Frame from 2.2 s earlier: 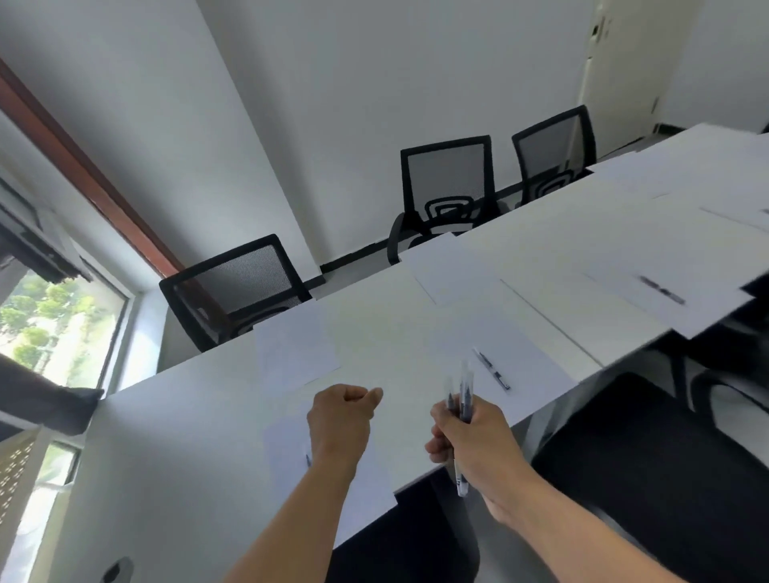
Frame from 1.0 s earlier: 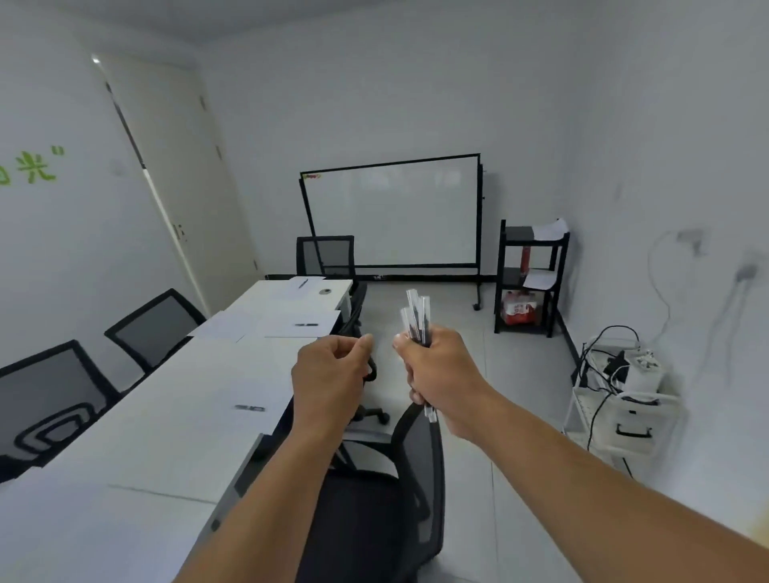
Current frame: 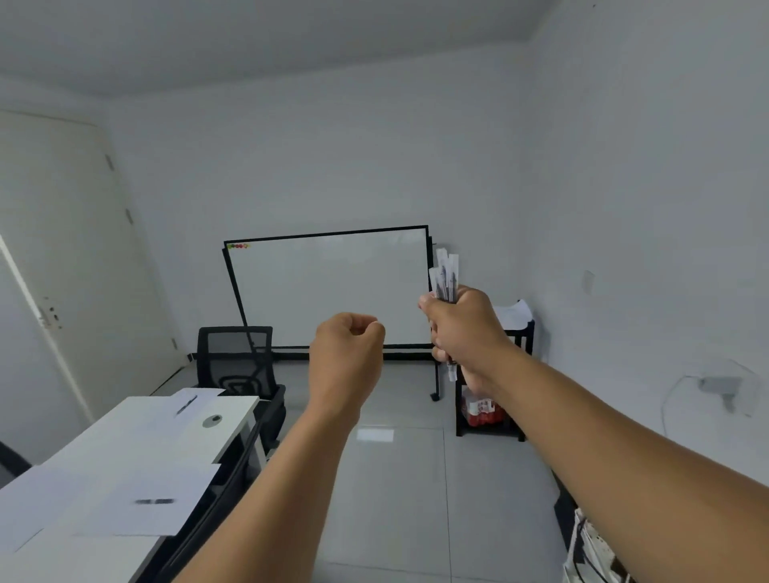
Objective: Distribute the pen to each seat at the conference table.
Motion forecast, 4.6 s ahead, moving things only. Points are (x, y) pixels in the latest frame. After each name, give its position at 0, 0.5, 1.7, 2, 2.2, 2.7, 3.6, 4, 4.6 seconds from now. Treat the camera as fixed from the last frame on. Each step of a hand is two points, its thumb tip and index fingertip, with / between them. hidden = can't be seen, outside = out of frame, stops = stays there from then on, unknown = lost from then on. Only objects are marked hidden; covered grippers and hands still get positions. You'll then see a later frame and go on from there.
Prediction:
clear black gel pen: (447, 307) (432, 250) (323, 218) (295, 216) (271, 220) (220, 222) (107, 243) (32, 250) outside
left hand: (373, 329)/(383, 323) (389, 260)/(396, 259) (304, 223)/(307, 221) (281, 222)/(283, 220) (260, 225)/(261, 223) (209, 225)/(211, 224) (104, 248)/(106, 245) (28, 256)/(31, 255) outside
right hand: (426, 298)/(428, 305) (421, 243)/(424, 247) (316, 216)/(319, 219) (288, 212)/(288, 218) (266, 217)/(265, 222) (216, 222)/(214, 224) (102, 240)/(100, 244) (23, 247)/(28, 250) outside

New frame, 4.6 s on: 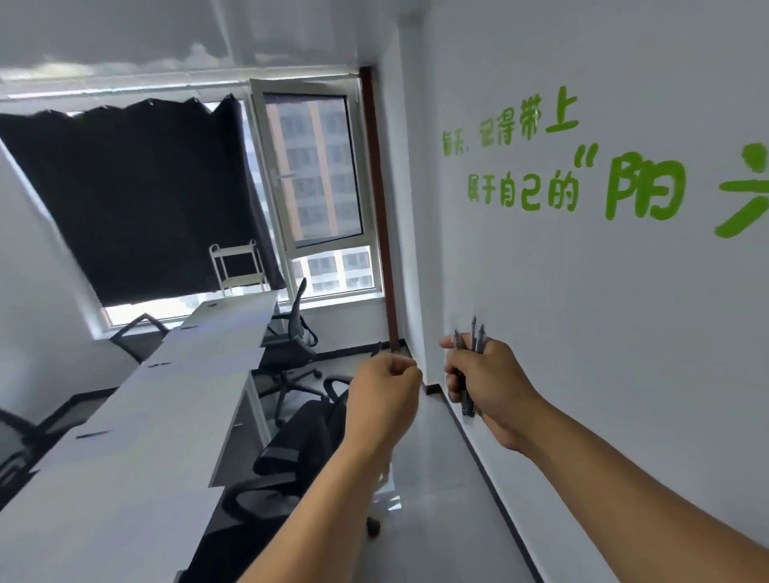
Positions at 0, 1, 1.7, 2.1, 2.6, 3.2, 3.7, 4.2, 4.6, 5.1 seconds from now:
clear black gel pen: (467, 364) (291, 315) (218, 386) (189, 429) (191, 471) (199, 475) (193, 477) (197, 442) (233, 374) (282, 297)
clear black gel pen: hidden hidden hidden (178, 444) (162, 501) (162, 532) (159, 537) (155, 536) stops
left hand: (409, 379)/(417, 386) (267, 331)/(272, 327) (196, 397)/(207, 403) (157, 439)/(173, 439) (136, 502)/(147, 502) (130, 538)/(137, 540) (133, 541)/(139, 546) (151, 499)/(153, 500) (206, 399)/(210, 401) (267, 315)/(272, 318)
right hand: (454, 359)/(441, 345) (283, 320)/(273, 315) (214, 392)/(188, 390) (182, 439)/(173, 446) (186, 475)/(189, 482) (190, 487)/(185, 493) (185, 489)/(180, 495) (187, 450)/(184, 456) (226, 378)/(227, 383) (281, 299)/(275, 302)

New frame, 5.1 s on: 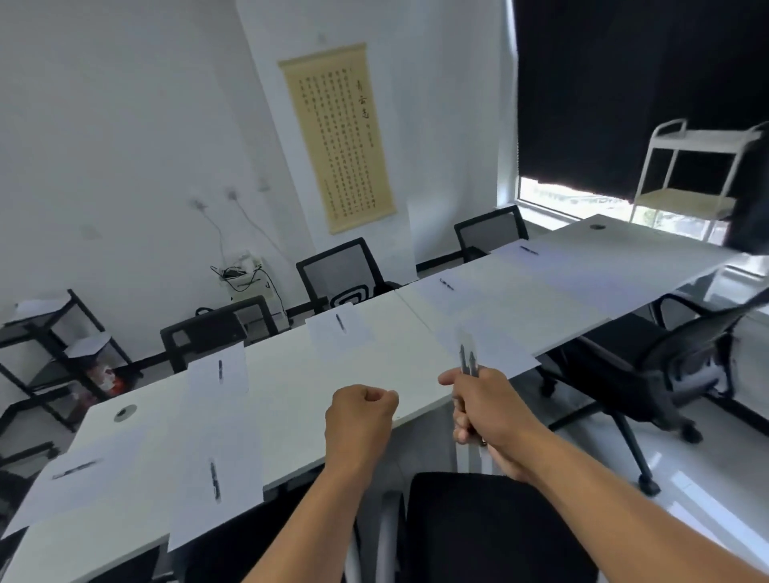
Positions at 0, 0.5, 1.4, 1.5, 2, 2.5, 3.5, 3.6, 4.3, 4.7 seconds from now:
clear black gel pen: (471, 382) (572, 341) (700, 314) (679, 316) (590, 314) (541, 320) (537, 364) (539, 365) (548, 370) (550, 360)
clear black gel pen: hidden hidden hidden hidden hidden (566, 256) (500, 324) (500, 326) (499, 336) (504, 336)
left hand: (389, 399)/(379, 418) (500, 332)/(507, 347) (713, 287)/(722, 287) (691, 284)/(700, 284) (591, 254)/(597, 259) (555, 252)/(560, 259) (487, 324)/(494, 326) (487, 327)/(494, 326) (489, 333)/(489, 334) (496, 312)/(483, 321)
right hand: (456, 388)/(438, 382) (580, 327)/(559, 328) outside/(747, 284) (745, 278)/(723, 283) (621, 268)/(610, 275) (566, 270)/(561, 275) (527, 304)/(525, 310) (528, 305)/(526, 312) (535, 308)/(532, 314) (544, 297)/(541, 302)

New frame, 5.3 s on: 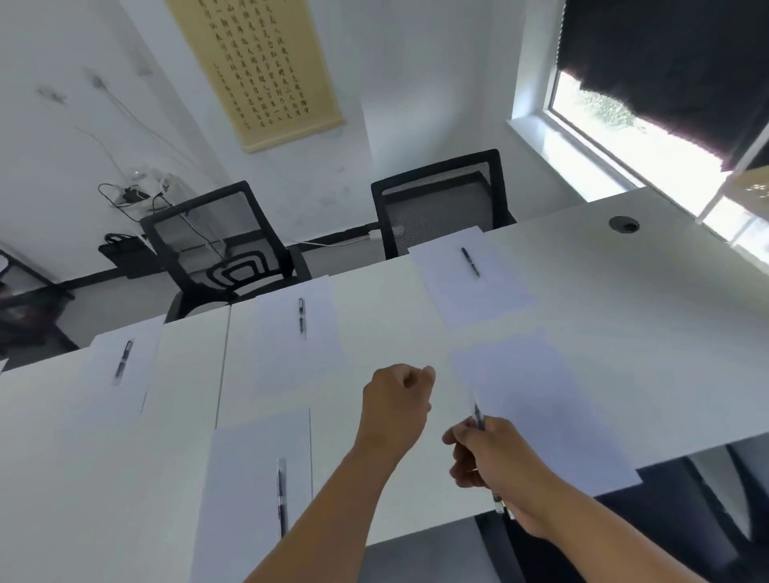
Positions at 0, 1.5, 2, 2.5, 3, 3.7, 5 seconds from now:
clear black gel pen: (487, 447) (486, 514) (461, 554) (450, 572) stops
left hand: (425, 368)/(420, 402) (464, 457)/(470, 474) (459, 454)/(465, 471) (453, 460)/(462, 472) (449, 510)/(456, 526) outside (406, 555)/(411, 558)
right hand: (466, 434)/(448, 447) (483, 470)/(498, 460) (459, 536)/(463, 503) (470, 491)/(476, 487) (482, 513)/(488, 515) outside (436, 566)/(443, 555)

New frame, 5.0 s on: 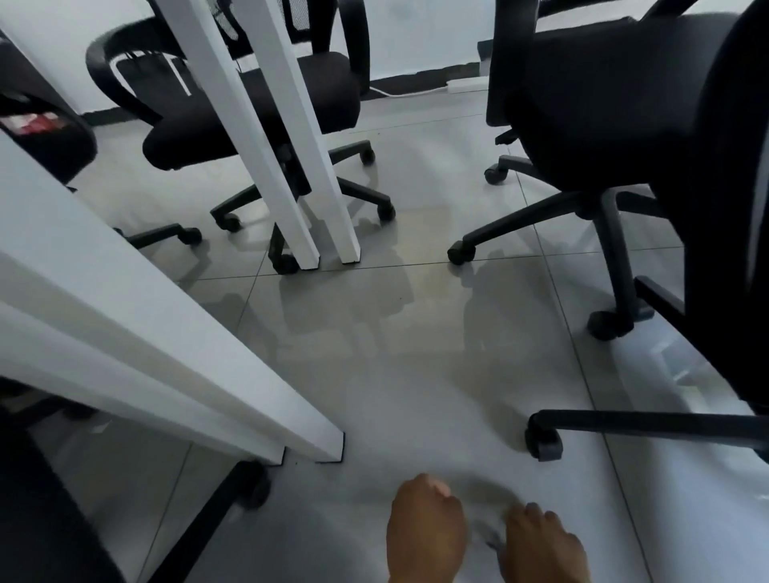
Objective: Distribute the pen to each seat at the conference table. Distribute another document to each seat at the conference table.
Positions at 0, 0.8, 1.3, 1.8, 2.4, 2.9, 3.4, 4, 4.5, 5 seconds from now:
clear black gel pen: (493, 543) (502, 527) (546, 514) hidden hidden hidden hidden hidden hidden hidden
left hand: (435, 487)/(446, 495) (443, 526)/(454, 514) (431, 574)/outside unknown
right hand: (490, 532)/(505, 515) (526, 553)/(516, 552) outside unknown

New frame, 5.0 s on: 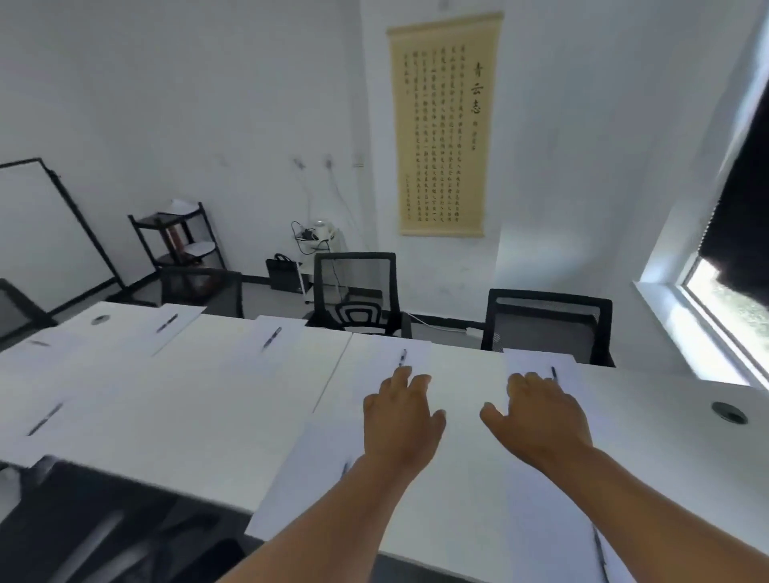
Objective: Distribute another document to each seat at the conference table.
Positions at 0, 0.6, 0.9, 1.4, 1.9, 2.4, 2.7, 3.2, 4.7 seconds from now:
left hand: (440, 402)/(424, 367) outside outside unknown
right hand: (487, 400)/(510, 405) outside/(61, 465) outside unknown

